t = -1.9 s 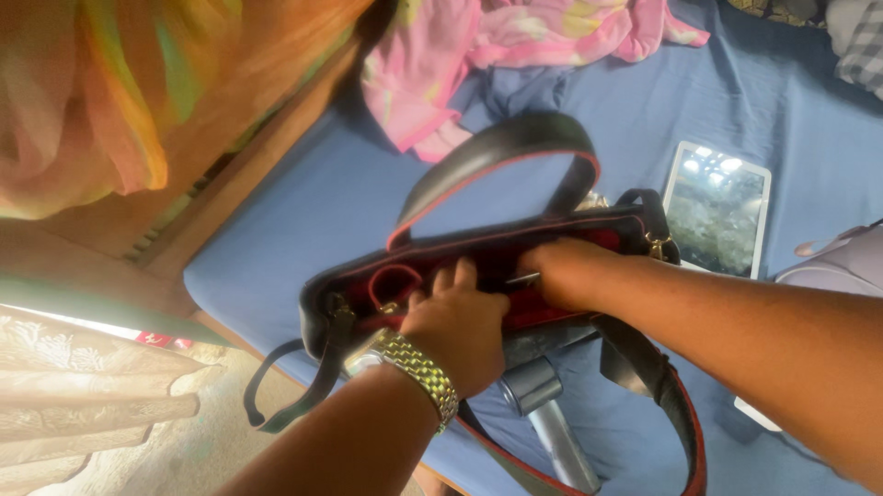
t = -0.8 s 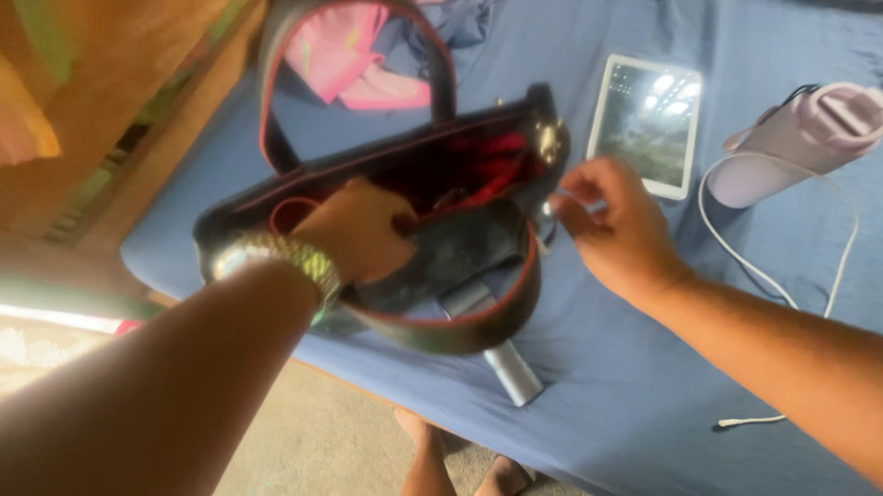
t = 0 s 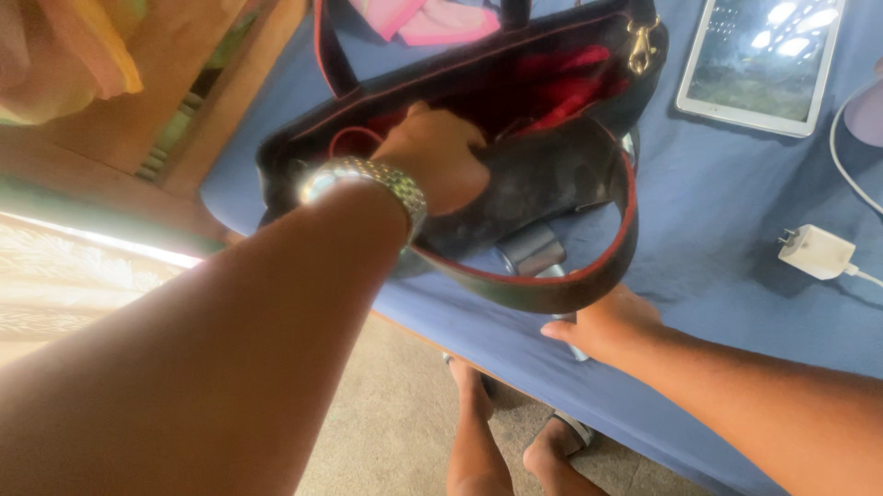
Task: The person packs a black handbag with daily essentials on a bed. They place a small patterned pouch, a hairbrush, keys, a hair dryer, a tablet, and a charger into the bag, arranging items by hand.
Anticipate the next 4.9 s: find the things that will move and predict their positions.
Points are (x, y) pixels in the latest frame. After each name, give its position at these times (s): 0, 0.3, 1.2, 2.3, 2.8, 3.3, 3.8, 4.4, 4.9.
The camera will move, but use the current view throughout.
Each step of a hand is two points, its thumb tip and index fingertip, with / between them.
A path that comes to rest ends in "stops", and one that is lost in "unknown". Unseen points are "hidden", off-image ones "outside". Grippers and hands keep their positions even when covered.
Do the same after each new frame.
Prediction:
black handbag with red lining: (469, 158) (462, 144) (443, 163) (445, 209) (435, 190) (442, 180) (444, 179) (447, 191) (456, 166)
small metallic gray hair dryer: (549, 282) (601, 303) (736, 215) outside outside (527, 63) (470, 128) (448, 153) hidden
left hand: (468, 169)/(486, 143) (469, 176)/(478, 145) (494, 195)/(465, 120) (520, 173)/(507, 204) (510, 139)/(487, 139) (518, 126)/(500, 111) (415, 168)/(416, 164) (425, 216)/(409, 212) (484, 166)/(467, 163)
right hand: (551, 331)/(560, 296) (612, 351)/(626, 307) (709, 279)/(724, 251) (579, 34)/outside (529, 78)/(550, 36) (526, 145)/(507, 144) (519, 224)/(521, 180) (547, 207)/(520, 191) (545, 209)/(515, 184)

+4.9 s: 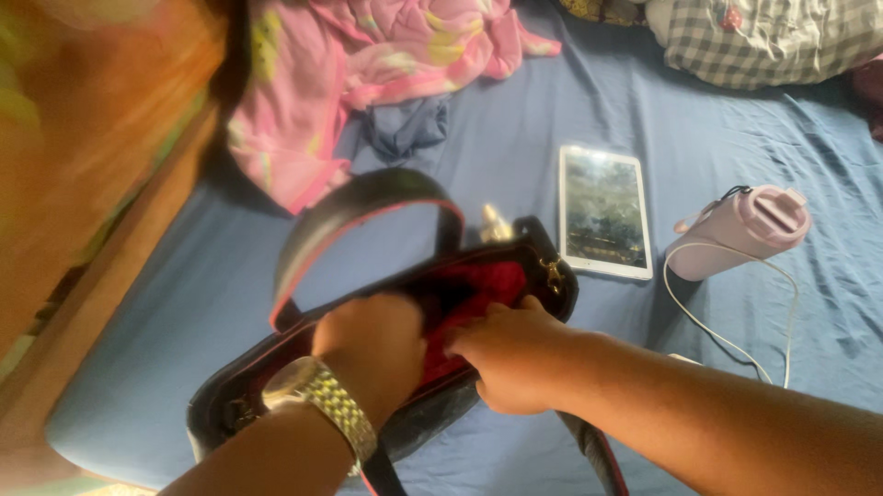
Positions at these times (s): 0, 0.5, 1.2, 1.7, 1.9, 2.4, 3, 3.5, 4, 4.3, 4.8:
black handbag with red lining: (393, 351) (393, 352) (389, 341) (378, 384) (377, 380) (342, 353) (343, 366) (371, 342) (410, 336) stops
left hand: (422, 351)/(403, 344) (392, 357)/(409, 334) (335, 359)/(337, 360) (465, 361)/(455, 371) (494, 356)/(479, 360) (512, 313)/(497, 312) (524, 280)/(498, 279) (595, 270)/(557, 244) (576, 256)/(553, 221) (606, 284)/(588, 265) (585, 292)/(559, 256)
right hand: (488, 388)/(452, 357) (485, 368)/(462, 365) (486, 354)/(463, 339) (497, 372)/(481, 344) (579, 288)/(568, 280) (597, 261)/(590, 262) (593, 266)/(586, 265) (591, 278)/(585, 277) (601, 273)/(597, 268) (597, 256)/(606, 243) (594, 255)/(618, 259)

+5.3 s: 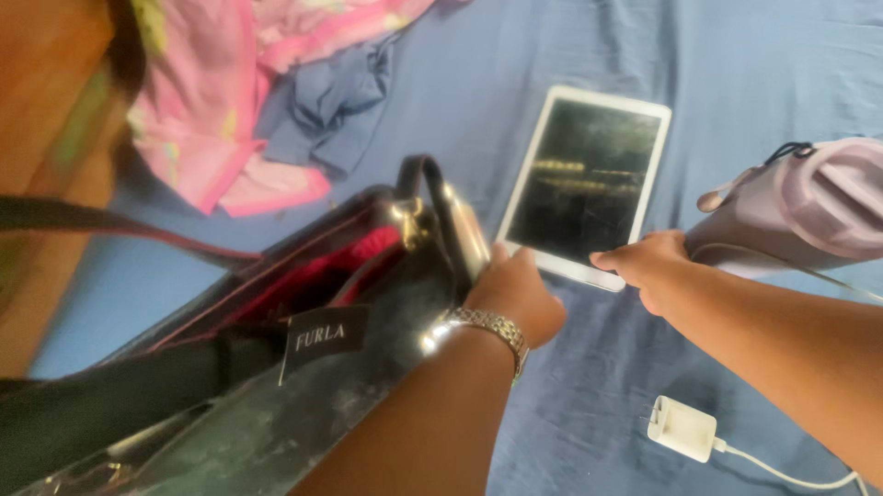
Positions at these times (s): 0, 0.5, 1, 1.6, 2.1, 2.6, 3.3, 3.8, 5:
black handbag with red lining: (248, 372) (248, 372) (248, 372) (272, 380) (311, 351) (335, 368) (333, 398) (327, 388) (350, 375)
white tablet: (585, 187) (600, 196) (661, 197) (630, 37) (110, 247) (188, 346) outside outside (206, 437)
left hand: (546, 298)/(519, 254) (574, 313)/(562, 237) (556, 194)/(514, 229) (153, 216)/(189, 193) (317, 435)/(321, 405) (284, 454)/(299, 398) (324, 478)/(348, 444) (420, 457)/(400, 378) (367, 419)/(378, 412)
right hand: (590, 248)/(628, 262) (617, 267)/(612, 241) (784, 350)/(704, 264) (810, 81)/outside (314, 195)/(299, 123) (339, 276)/(334, 222) (263, 401)/(232, 399) (306, 379)/(279, 391) (339, 370)/(351, 334)

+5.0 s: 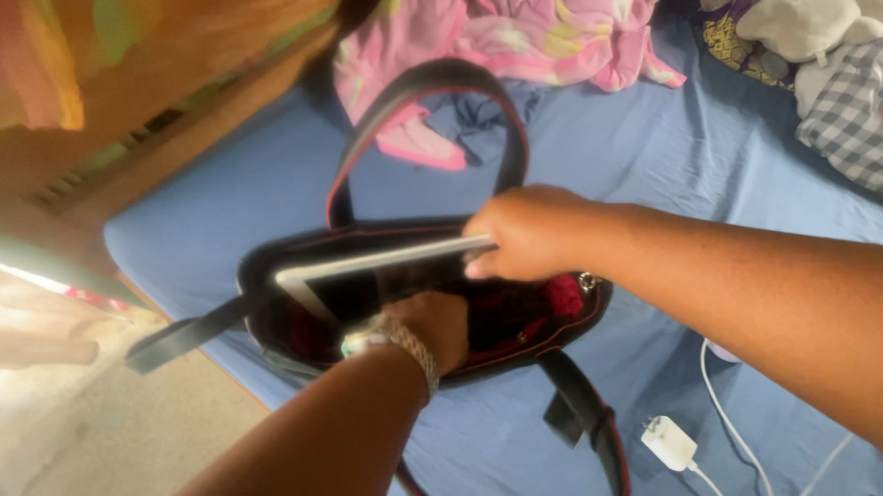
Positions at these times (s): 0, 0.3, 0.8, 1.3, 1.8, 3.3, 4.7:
black handbag with red lining: (425, 303) (419, 310) (442, 318) (450, 324) (454, 318) (476, 306) (476, 306)
white tablet: (407, 278) (405, 303) (403, 309) hidden hidden (649, 349) (649, 349)
white charger with cable: (669, 442) (669, 442) (669, 442) (669, 442) (669, 442) (676, 409) (732, 215)
left hand: (449, 332)/(448, 334) (459, 327)/(451, 328) (462, 357)/(458, 354) (474, 353)/(461, 320) (466, 334)/(451, 284) (662, 381)/(656, 351) (773, 227)/(745, 230)
right hand: (475, 278)/(480, 261) (476, 279)/(479, 263) (495, 310)/(479, 304) (481, 320)/(478, 310) (459, 315)/(466, 289) (689, 460)/(692, 447) (816, 439)/(800, 474)

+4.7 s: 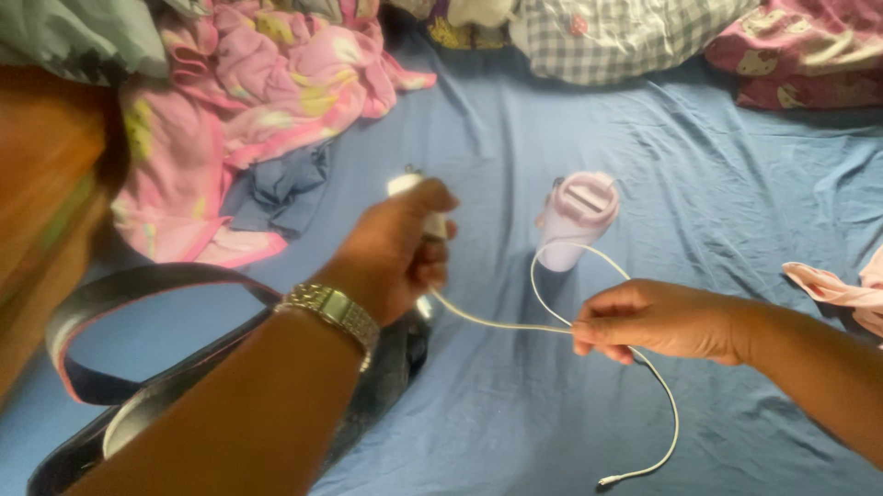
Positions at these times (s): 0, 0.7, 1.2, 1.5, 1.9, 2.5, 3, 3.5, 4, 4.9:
white charger with cable: (418, 207) (460, 240) (452, 245) (432, 239) (374, 210) (442, 231) (468, 250) (421, 245) (352, 194) (423, 254)
left hand: (445, 202)/(436, 211) (503, 254)/(500, 276) (505, 231)/(506, 255) (482, 219)/(489, 249) (433, 202)/(440, 216) (479, 257)/(475, 270) (510, 270)/(480, 262) (459, 211)/(471, 256) (400, 182)/(409, 199) (475, 270)/(476, 285)
right hand: (575, 332)/(590, 361) (529, 259)/(533, 247) (521, 218)/(517, 217) (472, 268)/(458, 265) (496, 283)/(486, 311) (505, 299)/(506, 313) (504, 207)/(513, 234) (470, 292)/(451, 274) (506, 369)/(487, 360) (471, 279)/(471, 255)

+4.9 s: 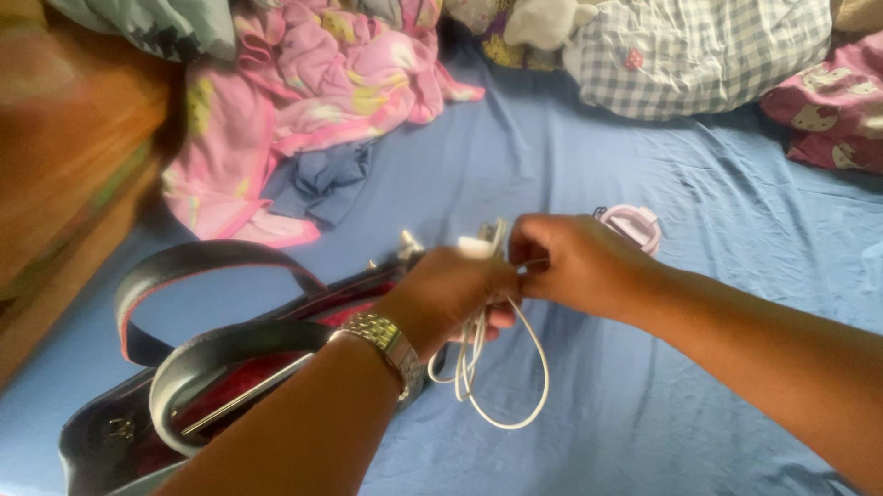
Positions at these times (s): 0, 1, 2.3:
black handbag with red lining: (248, 386) (248, 386) (286, 385)
white charger with cable: (477, 256) (438, 232) (381, 289)
left hand: (517, 279)/(514, 294) (410, 183)/(433, 227) (382, 338)/(338, 302)
right hand: (509, 288)/(511, 263) (442, 227)/(416, 229) (396, 312)/(393, 297)

